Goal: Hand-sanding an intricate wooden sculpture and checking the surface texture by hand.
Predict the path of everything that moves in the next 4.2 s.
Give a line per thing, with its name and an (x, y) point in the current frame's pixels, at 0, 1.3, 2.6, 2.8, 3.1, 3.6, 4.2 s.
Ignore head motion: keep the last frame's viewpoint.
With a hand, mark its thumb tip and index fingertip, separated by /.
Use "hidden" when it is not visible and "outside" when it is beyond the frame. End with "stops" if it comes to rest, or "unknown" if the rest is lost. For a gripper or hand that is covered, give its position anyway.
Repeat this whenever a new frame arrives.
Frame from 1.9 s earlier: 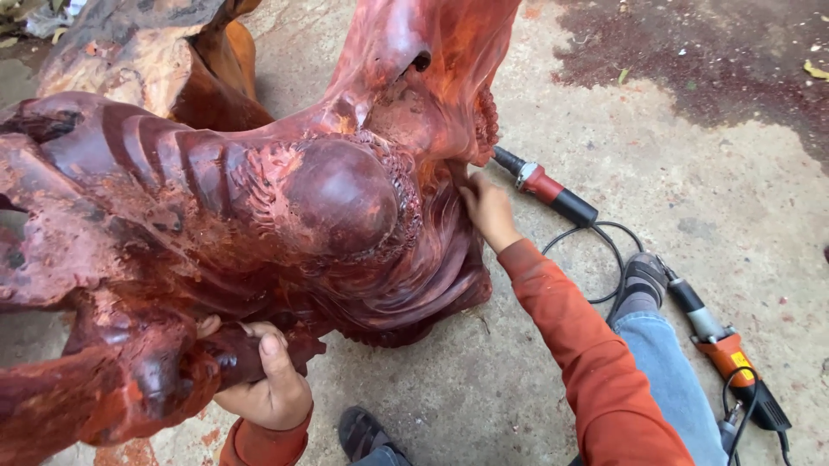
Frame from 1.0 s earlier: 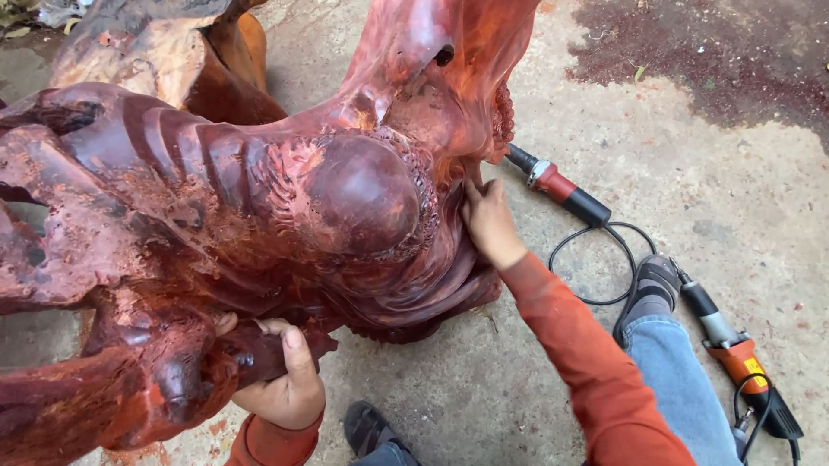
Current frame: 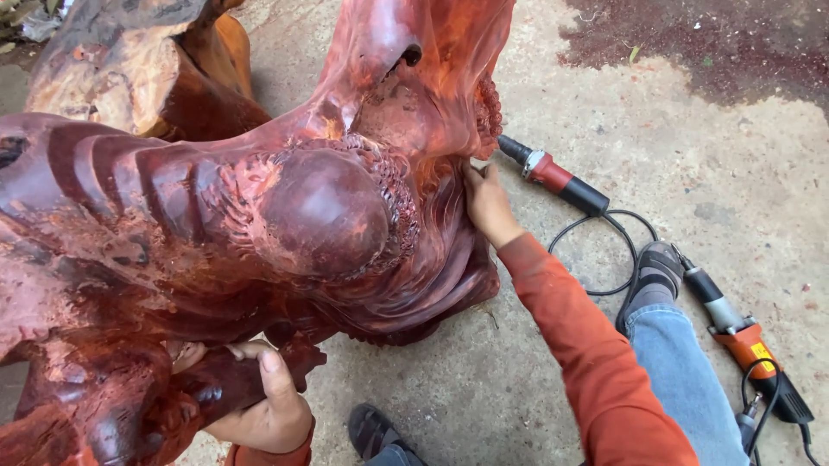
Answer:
left hand: (260, 355)/(201, 353) (266, 328)/(180, 347) (267, 353)/(214, 344) (265, 354)/(212, 346) (266, 352)/(211, 343) (275, 349)/(201, 340) (284, 342)/(219, 339)
right hand: (464, 184)/(462, 178) (455, 304)/(449, 270) (389, 339)/(383, 336) (373, 339)/(367, 335) (409, 340)/(394, 333) (406, 341)/(392, 333) (448, 325)/(435, 302)

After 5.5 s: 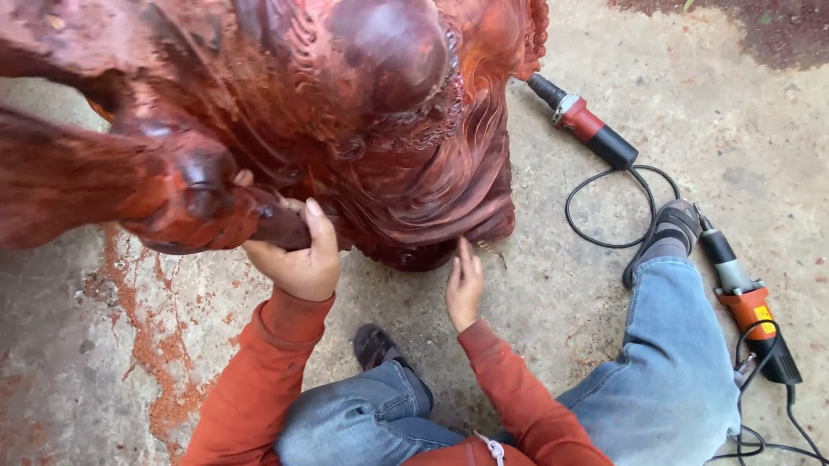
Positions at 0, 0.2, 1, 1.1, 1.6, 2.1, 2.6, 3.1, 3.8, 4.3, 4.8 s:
small folded piece of reddish sandpaper: (464, 249) (467, 243) (479, 218) (492, 215) (444, 239) (468, 238) hidden hidden (443, 242) (461, 240) (450, 249)
left hand: (311, 192)/(256, 184) (305, 198)/(233, 195) (302, 190)/(238, 189) (302, 190)/(236, 190) (317, 190)/(257, 186) (312, 205)/(263, 183) (308, 208)/(262, 184) (319, 211)/(251, 186) (323, 204)/(271, 187) (320, 202)/(274, 190) (317, 196)/(255, 183)
right hand: (471, 250)/(478, 227) (490, 229)/(507, 209) (472, 231)/(483, 208) (483, 223)/(498, 202) (447, 243)/(442, 233) (468, 237)/(461, 234) (442, 239)/(449, 240) (428, 243)/(430, 244) (429, 241)/(440, 243) (480, 224)/(476, 228) (464, 237)/(459, 246)

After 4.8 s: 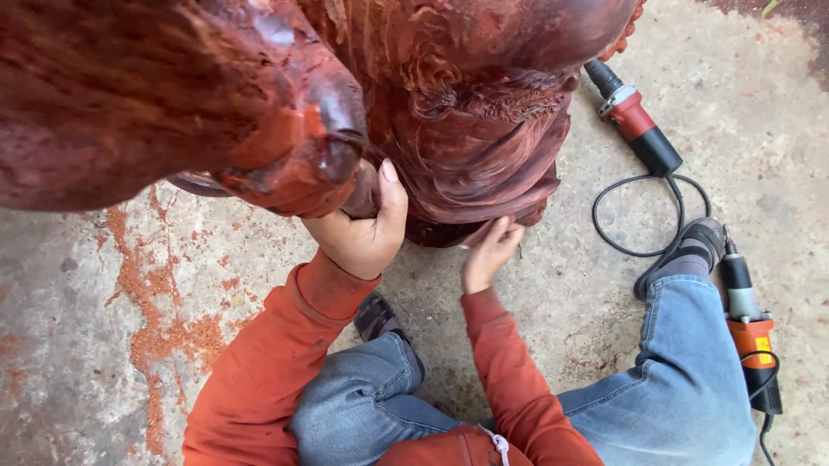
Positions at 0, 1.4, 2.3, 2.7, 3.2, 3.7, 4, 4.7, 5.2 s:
small folded piece of reddish sandpaper: (478, 234) hidden hidden hidden (493, 229) (475, 236) (433, 228) (528, 221) (465, 236)
left hand: (384, 161)/(325, 133) (381, 163)/(319, 130) (376, 169)/(327, 131) (376, 168)/(303, 127) (376, 173)/(301, 131) (378, 174)/(315, 140) (379, 176)/(326, 147) (372, 176)/(300, 164) (334, 179)/(247, 172)
right hand: (496, 225)/(488, 233) (417, 206)/(428, 220) (410, 195)/(412, 206) (412, 200)/(414, 209) (474, 222)/(480, 233) (469, 218)/(480, 227) (432, 220)/(442, 228) (530, 213)/(524, 219) (509, 224)/(500, 234)

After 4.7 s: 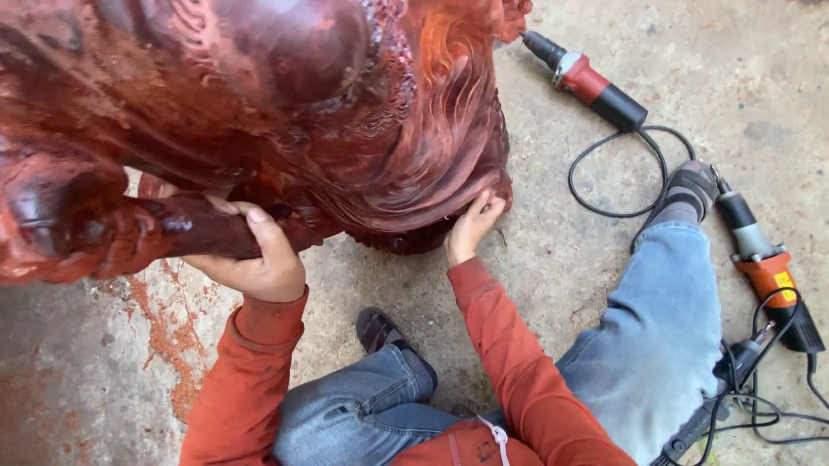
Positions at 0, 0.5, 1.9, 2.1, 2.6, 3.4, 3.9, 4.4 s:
small folded piece of reddish sandpaper: (482, 207) (421, 235) hidden hidden hidden hidden hidden hidden
left hand: (256, 206)/(164, 213) (238, 215)/(150, 228) (255, 208)/(189, 190) (246, 207)/(191, 188) (242, 207)/(186, 185) (247, 205)/(189, 184) (242, 207)/(184, 185) (256, 207)/(190, 188)
right hand: (481, 199)/(478, 206) (460, 214)/(456, 226) (341, 215)/(351, 225) (350, 225)/(357, 234) (345, 219)/(346, 225) (350, 221)/(355, 226) (356, 218)/(364, 228) (363, 219)/(372, 229)

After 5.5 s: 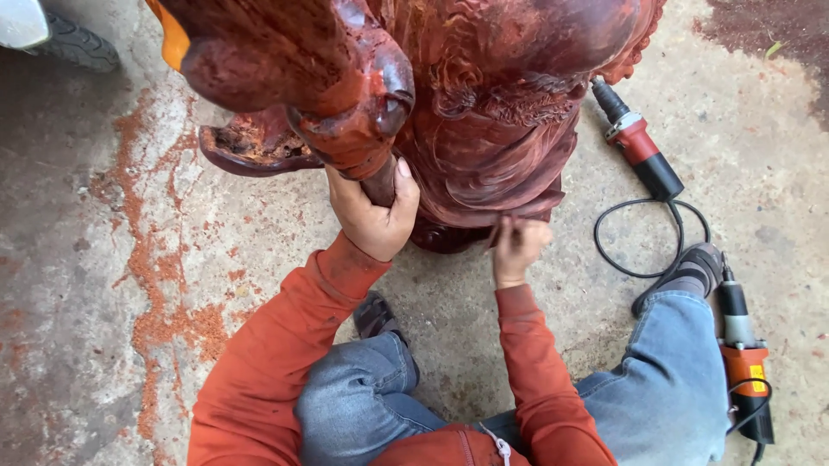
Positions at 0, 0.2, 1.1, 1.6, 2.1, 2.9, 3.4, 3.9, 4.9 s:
small folded piece of reddish sandpaper: (496, 234) (452, 237) (458, 242) (498, 233) (506, 232) (508, 238) (510, 242) (447, 298) hidden
left hand: (397, 165)/(340, 125) (397, 167)/(348, 134) (399, 162)/(353, 133) (401, 156)/(353, 123) (398, 165)/(355, 139) (399, 166)/(360, 127) (414, 192)/(361, 153) (442, 283)/(436, 277) (370, 217)/(362, 178)
right hand: (492, 216)/(497, 222) (474, 218)/(478, 228) (491, 223)/(495, 232) (514, 217)/(518, 227) (489, 227)/(507, 229) (427, 205)/(437, 212) (514, 225)/(521, 233) (448, 279)/(446, 273) (421, 205)/(422, 204)

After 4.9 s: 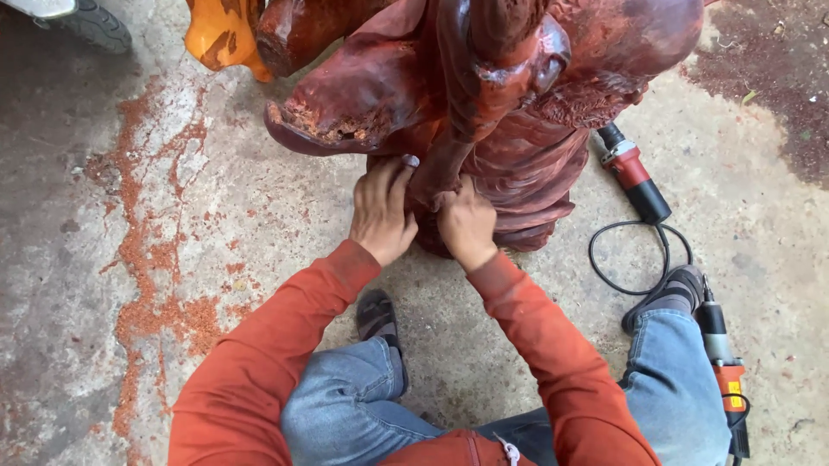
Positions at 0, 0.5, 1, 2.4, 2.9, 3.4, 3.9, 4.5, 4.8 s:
small folded piece of reddish sandpaper: hidden hidden hidden hidden hidden (559, 215) (576, 212) (595, 209) (603, 207)
left hand: (403, 205)/(403, 165) (400, 225)/(414, 169) (399, 227)/(417, 172) (406, 229)/(419, 176) (405, 230)/(420, 179) (409, 232)/(413, 186) (423, 232)/(413, 183) (443, 226)/(423, 175) (436, 224)/(414, 180)
right hand: (449, 198)/(450, 197) (451, 202)/(449, 188) (449, 215)/(444, 198) (492, 204)/(471, 190) (512, 219)/(495, 210) (559, 210)/(555, 182) (563, 186)/(558, 172) (588, 164)/(580, 165) (592, 201)/(589, 190)

